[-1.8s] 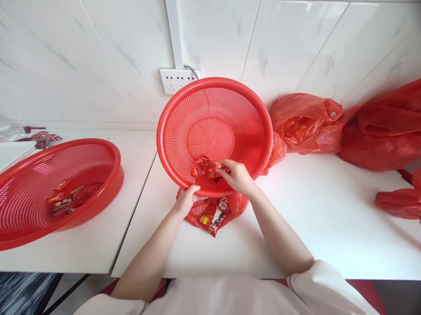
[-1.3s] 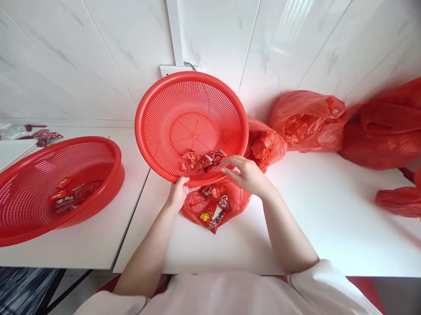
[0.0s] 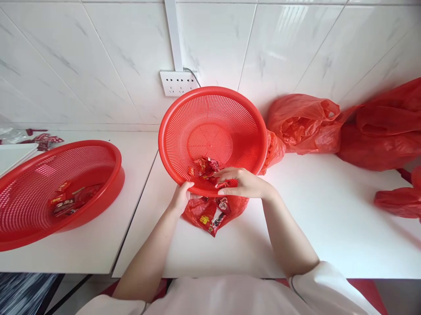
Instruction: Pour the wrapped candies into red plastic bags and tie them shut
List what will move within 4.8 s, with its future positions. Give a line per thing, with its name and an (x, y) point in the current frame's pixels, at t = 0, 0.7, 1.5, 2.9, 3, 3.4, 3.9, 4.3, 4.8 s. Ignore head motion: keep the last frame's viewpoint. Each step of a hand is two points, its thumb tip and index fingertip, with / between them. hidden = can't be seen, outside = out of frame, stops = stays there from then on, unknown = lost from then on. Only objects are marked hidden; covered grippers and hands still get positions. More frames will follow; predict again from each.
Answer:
red plastic colander basket: (212, 142) (197, 133) (204, 130) (208, 126) (210, 127) (215, 126) (208, 122) (202, 119) (219, 123)
bunch of wrapped candies: (206, 168) (206, 168) (201, 163) (203, 164) (203, 165) (199, 171) (202, 178) (210, 186) (211, 206)
red wrapped candy: (217, 181) (236, 260) hidden hidden hidden hidden hidden hidden hidden
right hand: (221, 195)/(215, 187) (226, 231)/(222, 227) (205, 174)/(210, 154) (201, 179)/(206, 150) (200, 180)/(205, 151) (200, 185)/(199, 158) (200, 183)/(194, 170) (206, 191)/(200, 181) (199, 178)/(189, 167)

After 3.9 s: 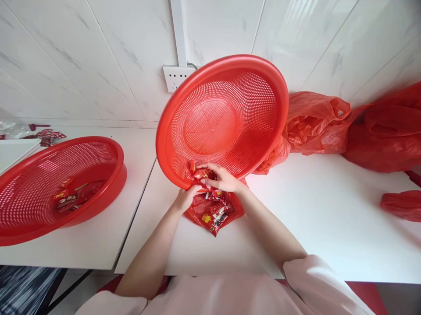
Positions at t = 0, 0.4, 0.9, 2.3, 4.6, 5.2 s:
red plastic colander basket: (212, 119) (206, 116) (224, 120) (254, 44) (66, 178) (66, 178)
red plastic colander basket: (60, 189) (60, 189) (60, 189) (45, 194) (178, 142) (178, 142)
red plastic bag: (214, 209) (214, 209) (214, 209) (214, 209) (218, 207) (219, 195)
bunch of wrapped candies: (205, 177) (213, 186) (217, 205) stops
right hand: (203, 181)/(197, 168) (209, 190)/(203, 180) (202, 177)/(192, 165) (272, 147)/(287, 137) (196, 195)/(196, 189) (258, 176)/(257, 177)

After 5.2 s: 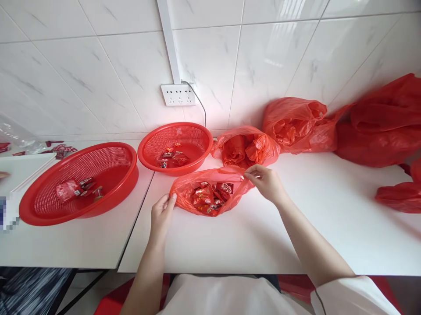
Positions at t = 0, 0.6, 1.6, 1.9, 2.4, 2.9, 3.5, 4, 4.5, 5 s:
red plastic bag: (210, 192) (209, 200) (209, 201) (208, 205) (210, 197) (215, 193) (209, 187) (209, 192) (209, 199) (205, 197)
left hand: (177, 195)/(179, 197) (179, 195)/(166, 190) (170, 196)/(166, 193) (182, 209)/(180, 214) (197, 182)/(197, 182) (210, 182)/(211, 178) (197, 181)/(205, 172) (201, 179)/(201, 182) (215, 192)/(215, 195) (201, 178)/(211, 177)
right hand: (246, 175)/(247, 175) (247, 178)/(250, 168) (244, 187)/(243, 170) (226, 183)/(226, 177) (204, 196)/(204, 181) (212, 177)/(208, 167) (219, 179)/(213, 165) (216, 178)/(208, 169) (212, 185)/(201, 184) (216, 168)/(217, 172)

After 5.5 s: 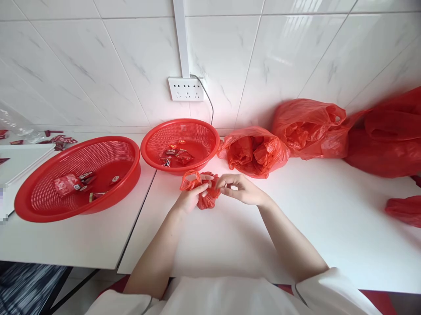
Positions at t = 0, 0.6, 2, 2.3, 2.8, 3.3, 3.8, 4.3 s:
red plastic bag: (207, 192) (216, 198) (225, 187) (222, 183) (265, 203) (392, 195) stops
red plastic bag: hidden hidden hidden hidden hidden hidden (269, 148) (295, 137)
left hand: (208, 184)/(211, 179) (211, 191)/(214, 189) (207, 183)/(206, 185) (201, 175)/(204, 179) (207, 179)/(206, 179) (212, 186)/(212, 190) stops
right hand: (222, 190)/(219, 192) (219, 196)/(209, 179) (243, 181)/(248, 187) (226, 179)/(224, 167) (265, 197)/(266, 195) (303, 173)/(297, 172) (271, 150)/(277, 146) (323, 137)/(316, 132)

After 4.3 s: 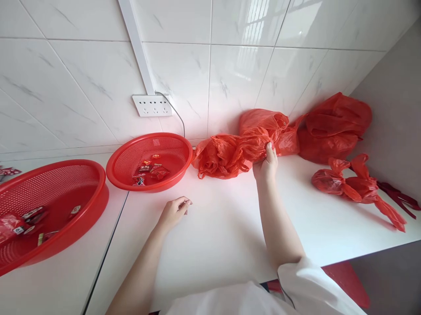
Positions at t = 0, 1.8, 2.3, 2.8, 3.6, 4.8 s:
red plastic bag: (253, 145) (194, 195) (218, 193) (186, 211) (192, 218) (196, 218)
left hand: (190, 202)/(191, 207) (183, 194)/(185, 184) (202, 221)/(203, 212) (170, 200)/(173, 198) (155, 220)/(152, 216) (180, 234)/(187, 209)
right hand: (272, 144)/(267, 140) (206, 186)/(203, 178) unknown

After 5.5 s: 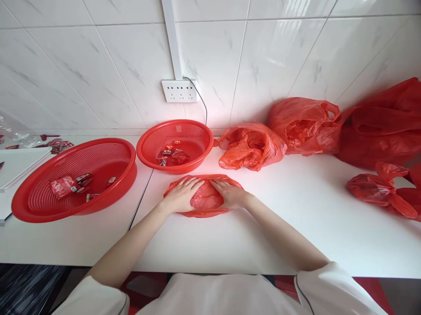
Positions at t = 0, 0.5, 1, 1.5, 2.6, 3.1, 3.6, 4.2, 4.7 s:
red plastic colander basket: (175, 146) (175, 146) (181, 138) (199, 128) (215, 137) (198, 131) (188, 128) (196, 129) (193, 130)
red plastic bag: (205, 195) (206, 199) (204, 203) (209, 202) stops
dark red wrapped candy: hidden hidden (162, 151) (162, 151) (195, 166) (209, 172) (214, 184) (213, 190) (213, 190)
left hand: (198, 205)/(206, 183) (181, 169)/(189, 173) (183, 172)/(185, 171) (196, 181)/(201, 174) (205, 186)/(208, 178) (195, 182)/(203, 177) (191, 178)/(200, 176) stops
right hand: (216, 209)/(210, 181) (213, 192)/(210, 182) (206, 195)/(203, 196) (213, 171)/(208, 160) (202, 180)/(194, 170) (205, 179)/(204, 170) (218, 190)/(212, 188) (213, 181)/(207, 177) (223, 174)/(226, 179)

